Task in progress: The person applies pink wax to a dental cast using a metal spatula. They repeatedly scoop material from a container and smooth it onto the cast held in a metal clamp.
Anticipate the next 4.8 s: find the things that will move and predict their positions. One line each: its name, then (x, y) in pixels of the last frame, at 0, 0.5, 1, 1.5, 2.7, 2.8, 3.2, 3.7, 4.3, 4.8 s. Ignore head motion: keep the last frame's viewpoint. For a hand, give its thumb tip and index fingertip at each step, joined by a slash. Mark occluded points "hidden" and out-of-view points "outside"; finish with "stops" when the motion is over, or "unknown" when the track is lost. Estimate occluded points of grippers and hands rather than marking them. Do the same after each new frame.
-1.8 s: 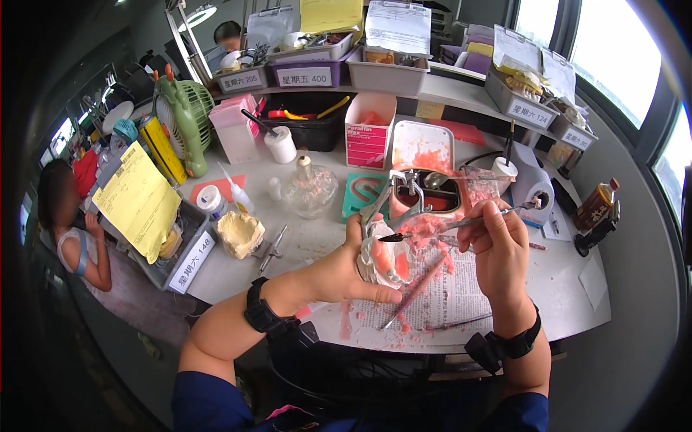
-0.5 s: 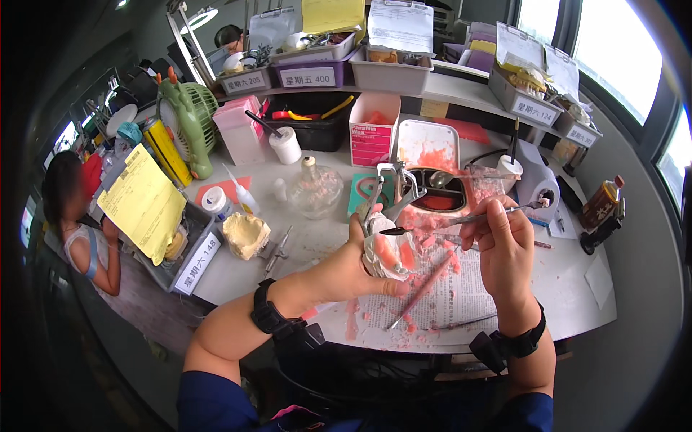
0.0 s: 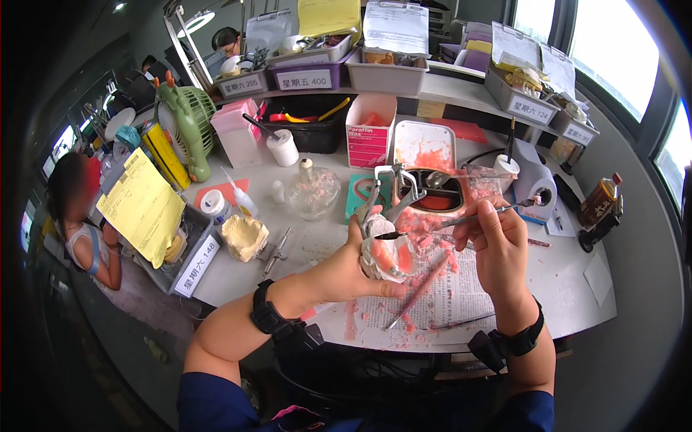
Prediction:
dental cast in metal articulator clamp: (387, 240) (388, 237) (386, 235) (383, 230) (385, 234) (384, 234) (383, 232) (378, 226) (378, 233) (382, 234)
metal wax spatula: (460, 220) (468, 215) (492, 193) (476, 198) (451, 222) (452, 222) (464, 216) (481, 201) (461, 226) (464, 219)
left hand: (401, 297)/(374, 203) (402, 296)/(380, 207) (395, 288)/(379, 197) (396, 286)/(377, 198) (403, 293)/(387, 204) (402, 292)/(385, 205) (402, 291)/(382, 203) (400, 276)/(365, 201) (404, 282)/(370, 206) (403, 283)/(381, 209)
right hand: (486, 202)/(466, 212) (502, 197)/(483, 204) (522, 183)/(505, 188) (490, 191)/(478, 197) (480, 204)/(462, 212) (480, 204)/(463, 214) (501, 199)/(485, 206) (520, 192)/(503, 197) (492, 213)/(472, 221) (497, 200)/(479, 210)

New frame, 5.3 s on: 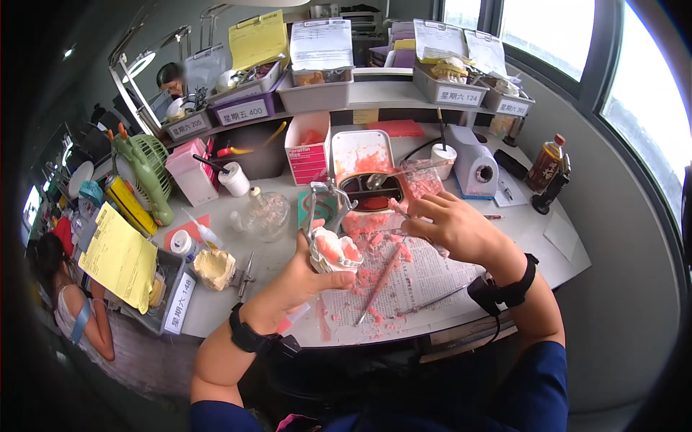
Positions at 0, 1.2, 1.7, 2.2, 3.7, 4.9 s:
dental cast in metal articulator clamp: (332, 238) (332, 272) (337, 270) (337, 270) (328, 305) (328, 305)
metal wax spatula: (409, 218) (415, 238) (415, 238) (415, 238) (415, 238) hidden
small black cloth: hidden (496, 156) (502, 159) (504, 160) (320, 230) (329, 249)
left hand: (352, 279)/(323, 224) (333, 312)/(313, 255) (339, 304)/(326, 239) (344, 303)/(328, 235) (328, 249)/(311, 213) (334, 247)/(340, 235)
right hand: (424, 237)/(412, 229) (502, 165)/(502, 156) (508, 162)/(508, 156) (508, 160)/(511, 155) (290, 149)/(293, 137) (203, 187)/(227, 177)

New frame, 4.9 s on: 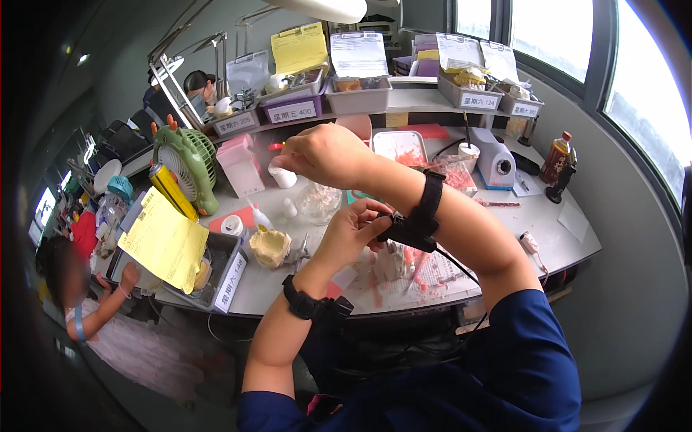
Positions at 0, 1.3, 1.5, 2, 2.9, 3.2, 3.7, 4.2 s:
left hand: (390, 221)/(392, 213) (393, 236)/(394, 199) (393, 236)/(397, 202) (393, 237)/(399, 204) (389, 241)/(397, 207) (393, 233)/(386, 191) (391, 227)/(385, 186) (378, 217)/(366, 172)
right hand: (278, 165)/(296, 161) (288, 126)/(308, 135) (280, 133)/(301, 139) (275, 140)/(302, 145) (266, 131)/(294, 139) (275, 108)/(304, 114) (267, 102)/(297, 111) (326, 91)/(347, 97)

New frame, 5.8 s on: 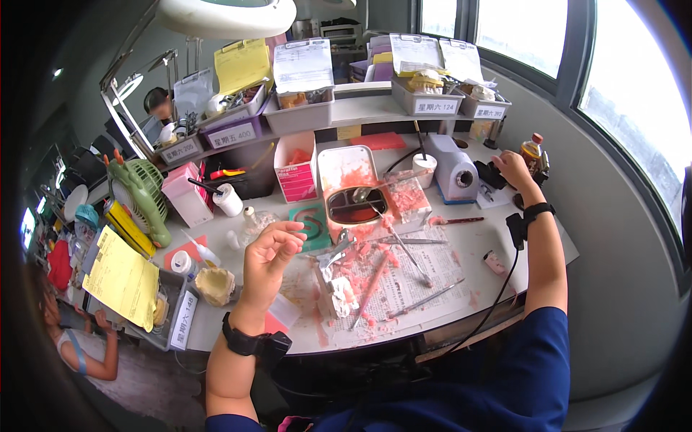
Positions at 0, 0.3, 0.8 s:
black smartphone: (489, 174) (487, 173) (473, 153)
right hand: (493, 158)/(499, 163) (492, 180)/(496, 162) (514, 162)/(534, 96)

